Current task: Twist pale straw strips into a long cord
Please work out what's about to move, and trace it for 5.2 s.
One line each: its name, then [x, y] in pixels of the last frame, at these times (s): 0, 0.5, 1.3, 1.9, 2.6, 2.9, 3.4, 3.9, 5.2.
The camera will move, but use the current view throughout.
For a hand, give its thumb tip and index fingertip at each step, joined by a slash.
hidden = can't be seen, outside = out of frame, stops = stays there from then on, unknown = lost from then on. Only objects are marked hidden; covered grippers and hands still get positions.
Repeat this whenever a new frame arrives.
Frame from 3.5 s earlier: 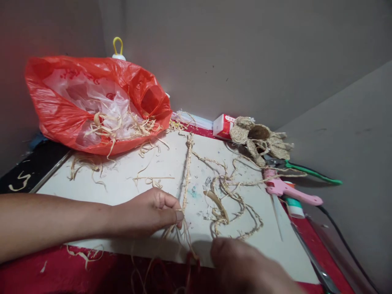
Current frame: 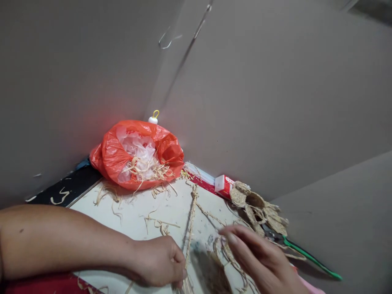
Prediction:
braided pale straw cord: [190, 235] [189, 245] [188, 246] [189, 233] [191, 226] [190, 227] [190, 225] [189, 228] [189, 235]
thin straight straw piece: [163, 221] [163, 221] [168, 200] [151, 210] stops
left hand: [183, 278]/[178, 289] [178, 280]/[179, 291] [177, 282]/[177, 285] [176, 282]/[173, 282] [175, 284]/[176, 286] [173, 282]/[173, 282] [173, 278]/[171, 281] [173, 278]/[171, 279] [176, 284]/[173, 281]
right hand: [227, 239]/[221, 241] [167, 212]/[165, 216] [172, 215]/[173, 221] [176, 177]/[174, 181] [183, 157]/[180, 159] [179, 179]/[176, 175] [169, 164]/[171, 162] [167, 164]/[169, 162] [190, 207]/[188, 207]

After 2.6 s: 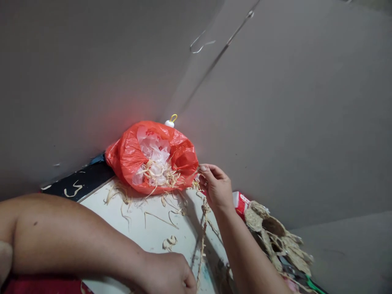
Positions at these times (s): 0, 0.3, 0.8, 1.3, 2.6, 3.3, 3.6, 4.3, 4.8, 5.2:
braided pale straw cord: [203, 243] [203, 244] [203, 242] [202, 245] [203, 253] [201, 262] [202, 256] [209, 251] [216, 253] [217, 254]
long flat pale straw strip: hidden hidden hidden hidden hidden [170, 233] [183, 225] outside outside outside
right hand: [202, 165]/[198, 167] [194, 189]/[190, 183] [181, 170]/[183, 168] [179, 169]/[181, 167] [207, 222]/[204, 221] [169, 225]/[168, 230] [181, 210]/[177, 198] outside outside outside

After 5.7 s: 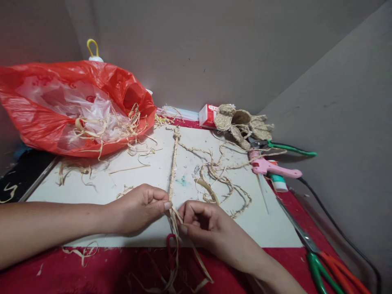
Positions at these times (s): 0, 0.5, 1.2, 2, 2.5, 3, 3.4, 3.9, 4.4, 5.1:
braided pale straw cord: [173, 170] [173, 170] [173, 170] [169, 170] [166, 169] [167, 166] [171, 168] [168, 170] [168, 171] [172, 169]
long flat pale straw strip: [193, 245] [200, 249] [180, 246] hidden hidden hidden hidden hidden hidden hidden
left hand: [174, 205]/[160, 217] [173, 206]/[161, 220] [169, 208]/[155, 219] [168, 207]/[158, 223] [167, 198]/[160, 211] [166, 200]/[158, 217] [168, 201]/[164, 218] [165, 202]/[163, 222] [165, 213]/[163, 228] [159, 221]/[169, 211]
right hand: [176, 229]/[192, 233] [173, 215]/[175, 213] [172, 209]/[180, 231] [164, 217]/[164, 220] outside [158, 205]/[157, 225] [164, 204]/[168, 225] [161, 204]/[171, 230] [159, 207]/[176, 233] [161, 205]/[170, 229]

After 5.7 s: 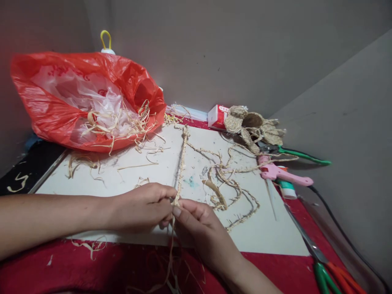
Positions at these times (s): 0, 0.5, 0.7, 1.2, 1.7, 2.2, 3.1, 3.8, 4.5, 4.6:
left hand: [172, 209]/[171, 220] [173, 210]/[172, 220] [173, 208]/[170, 222] [177, 199]/[172, 197] [180, 202]/[177, 204] [178, 203]/[173, 205] [170, 205]/[161, 211] [183, 203]/[172, 216] [181, 206]/[171, 213] [184, 203]/[175, 211]
right hand: [173, 205]/[169, 227] [169, 208]/[171, 228] [168, 210]/[172, 232] [173, 208]/[171, 225] [176, 200]/[174, 218] [179, 205]/[177, 219] [181, 208]/[183, 221] [179, 211]/[183, 228] [176, 213]/[185, 233] [176, 212]/[185, 232]

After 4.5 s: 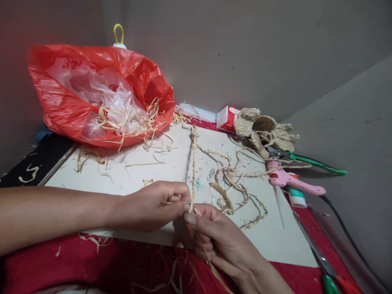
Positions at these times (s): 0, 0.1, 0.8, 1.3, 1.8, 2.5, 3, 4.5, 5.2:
left hand: [190, 208]/[180, 214] [194, 205]/[184, 212] [189, 211]/[182, 213] [184, 209]/[174, 217] [186, 211]/[177, 221] [199, 205]/[187, 218] [198, 207]/[185, 218] [182, 224]/[190, 212] [181, 209]/[178, 227]
right hand: [186, 214]/[193, 235] [186, 213]/[193, 234] [180, 216]/[191, 236] [179, 217]/[185, 234] [181, 218]/[189, 243] [155, 270]/[160, 268] [188, 203]/[186, 226] [180, 203]/[180, 223] [182, 210]/[180, 229]

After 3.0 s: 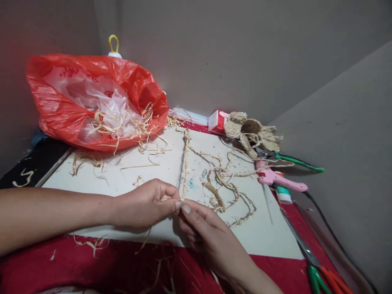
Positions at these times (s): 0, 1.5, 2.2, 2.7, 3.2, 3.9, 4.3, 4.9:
left hand: [190, 205]/[178, 216] [175, 222]/[183, 211] [175, 208]/[171, 225] [181, 213]/[171, 229] [177, 209]/[167, 223] [178, 215]/[167, 229] [187, 215]/[177, 231] [190, 209]/[182, 227]
right hand: [181, 202]/[179, 223] [173, 203]/[173, 222] [175, 209]/[174, 228] [174, 215]/[166, 229] [180, 211]/[183, 227] [173, 231]/[182, 253] [176, 238]/[176, 253] [205, 199]/[195, 200]

